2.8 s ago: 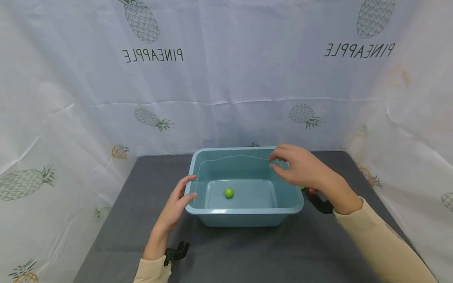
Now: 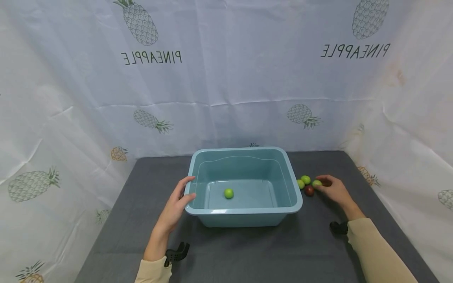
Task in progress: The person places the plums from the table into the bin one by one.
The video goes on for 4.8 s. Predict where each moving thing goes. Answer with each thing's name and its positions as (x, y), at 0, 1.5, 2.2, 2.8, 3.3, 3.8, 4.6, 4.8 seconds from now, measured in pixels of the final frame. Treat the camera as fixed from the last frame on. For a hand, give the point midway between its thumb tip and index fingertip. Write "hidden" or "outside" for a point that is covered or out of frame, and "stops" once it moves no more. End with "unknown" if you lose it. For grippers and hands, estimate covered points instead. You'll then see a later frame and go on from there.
green plum: (317, 185) (317, 178) (313, 172) (308, 169) (304, 169) (302, 167) (293, 164) (292, 161)
right hand: (318, 183) (317, 177) (314, 171) (309, 168) (304, 168) (302, 167) (292, 165) (290, 162)

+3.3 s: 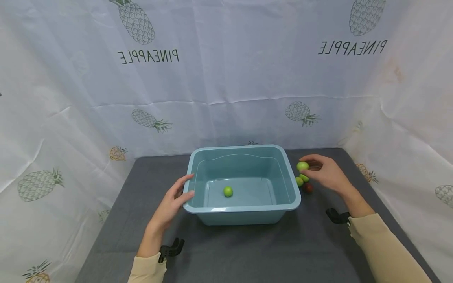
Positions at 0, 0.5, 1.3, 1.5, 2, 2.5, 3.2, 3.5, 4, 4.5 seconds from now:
green plum: (303, 167) (300, 165) (292, 162) (290, 159) (279, 157) (265, 154) (251, 152) (245, 155) (239, 162) (236, 168)
right hand: (303, 166) (300, 165) (290, 162) (289, 160) (279, 161) (263, 157) (247, 154) (241, 159) (237, 166) (235, 170)

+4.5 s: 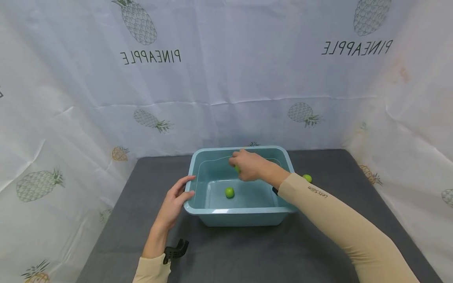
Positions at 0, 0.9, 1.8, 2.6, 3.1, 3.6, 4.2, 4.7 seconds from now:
green plum: (238, 169) (234, 182) (266, 202) stops
right hand: (237, 171) (233, 185) (233, 172) (252, 163) (270, 162) (290, 162) (306, 170) (312, 177)

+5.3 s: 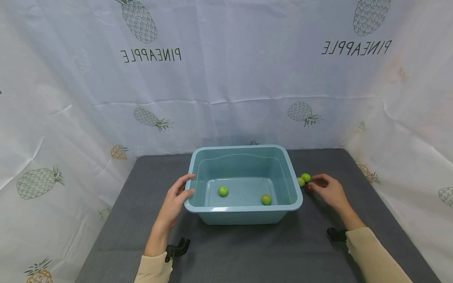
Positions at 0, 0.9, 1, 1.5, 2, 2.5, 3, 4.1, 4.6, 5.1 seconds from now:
dark red plum: (309, 189) (310, 188) (311, 188) (312, 186) (312, 182) (310, 177) (307, 171) (294, 164) (285, 161) (274, 159)
right hand: (314, 182) (312, 189) (312, 189) (313, 189) (312, 184) (311, 178) (308, 172) (295, 166) (284, 164) (273, 162)

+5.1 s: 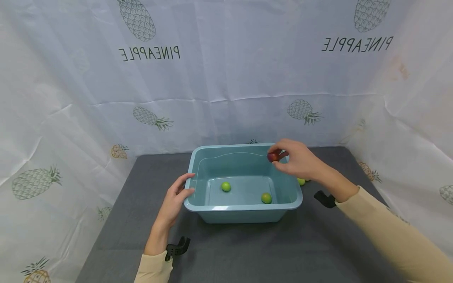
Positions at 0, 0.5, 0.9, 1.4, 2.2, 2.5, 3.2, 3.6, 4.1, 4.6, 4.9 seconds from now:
dark red plum: (273, 157) (265, 153) (257, 151) (247, 153) (237, 158) (234, 161) (231, 173) (230, 178) (246, 183) (267, 189) (267, 189)
right hand: (272, 160) (263, 157) (255, 156) (245, 158) (237, 163) (235, 166) (232, 177) (231, 181) (228, 177) (226, 168) (228, 163)

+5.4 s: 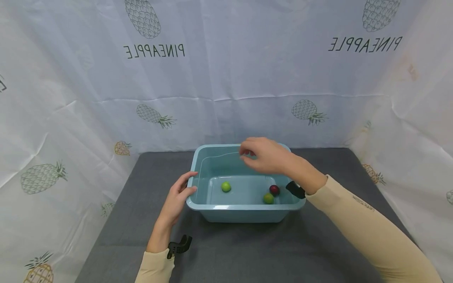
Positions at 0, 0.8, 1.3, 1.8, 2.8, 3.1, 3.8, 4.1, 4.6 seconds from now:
right hand: (242, 160) (275, 156) (294, 158) (305, 159) (313, 165) (313, 169) (311, 174) stops

